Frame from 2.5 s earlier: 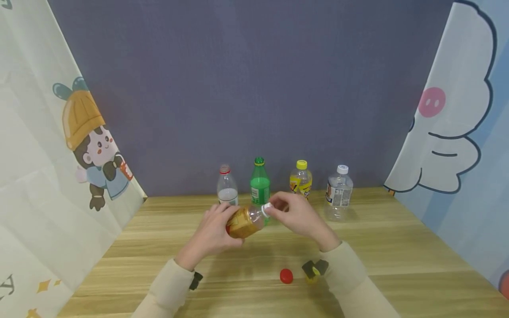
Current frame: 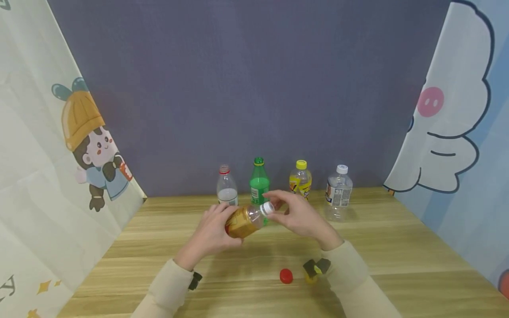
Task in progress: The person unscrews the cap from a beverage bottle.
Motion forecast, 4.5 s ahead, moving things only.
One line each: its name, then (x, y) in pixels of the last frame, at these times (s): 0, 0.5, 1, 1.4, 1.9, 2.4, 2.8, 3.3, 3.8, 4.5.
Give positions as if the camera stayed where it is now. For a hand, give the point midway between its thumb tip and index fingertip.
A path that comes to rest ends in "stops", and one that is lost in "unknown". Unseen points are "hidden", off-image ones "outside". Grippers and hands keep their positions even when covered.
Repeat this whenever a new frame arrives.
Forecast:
amber and red labeled bottle: (235, 225) (235, 225) (235, 225) (234, 225) (231, 223) (228, 218) (224, 215) (219, 211) (211, 208) (204, 202)
white bottle cap: (268, 208) (267, 209) (267, 208) (267, 206) (268, 205) (268, 212) (267, 218) (265, 231) (266, 243) (265, 263)
left hand: (243, 228) (244, 227) (243, 227) (242, 226) (239, 223) (235, 214) (229, 212) (223, 209) (214, 206) (208, 201)
right hand: (267, 208) (269, 209) (267, 210) (267, 208) (268, 207) (267, 214) (267, 222) (265, 236) (267, 248) (267, 269)

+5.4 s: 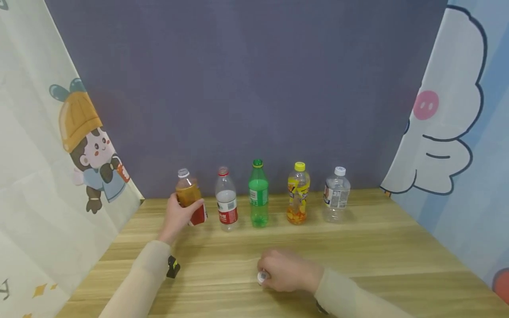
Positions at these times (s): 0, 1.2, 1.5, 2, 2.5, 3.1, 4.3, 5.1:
yellow labeled bottle with yellow cap: (298, 193) (298, 193) (298, 193) (298, 193) (298, 193) (298, 193) (298, 194) (291, 207)
left hand: (194, 198) (194, 207) (194, 206) (197, 213) (197, 221) (196, 231) (236, 223) (256, 210)
right hand: (267, 287) (270, 261) (275, 237) (286, 207) (298, 186) (303, 172) (301, 176) (296, 187)

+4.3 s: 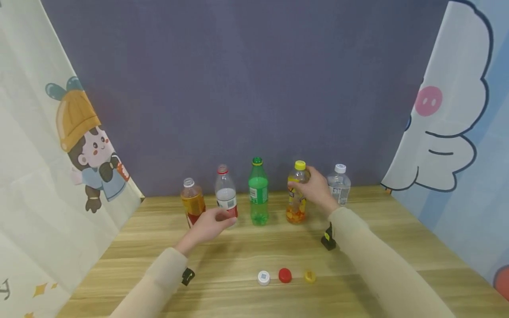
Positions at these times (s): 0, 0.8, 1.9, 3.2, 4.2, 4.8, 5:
yellow labeled bottle with yellow cap: (297, 193) (291, 205) (274, 212) (266, 213) (261, 213) stops
left hand: (235, 221) (255, 208) (268, 215) (269, 222) (261, 222) (259, 225) (258, 225)
right hand: (301, 174) (295, 185) (281, 194) (273, 195) (287, 189) (290, 192) (290, 195)

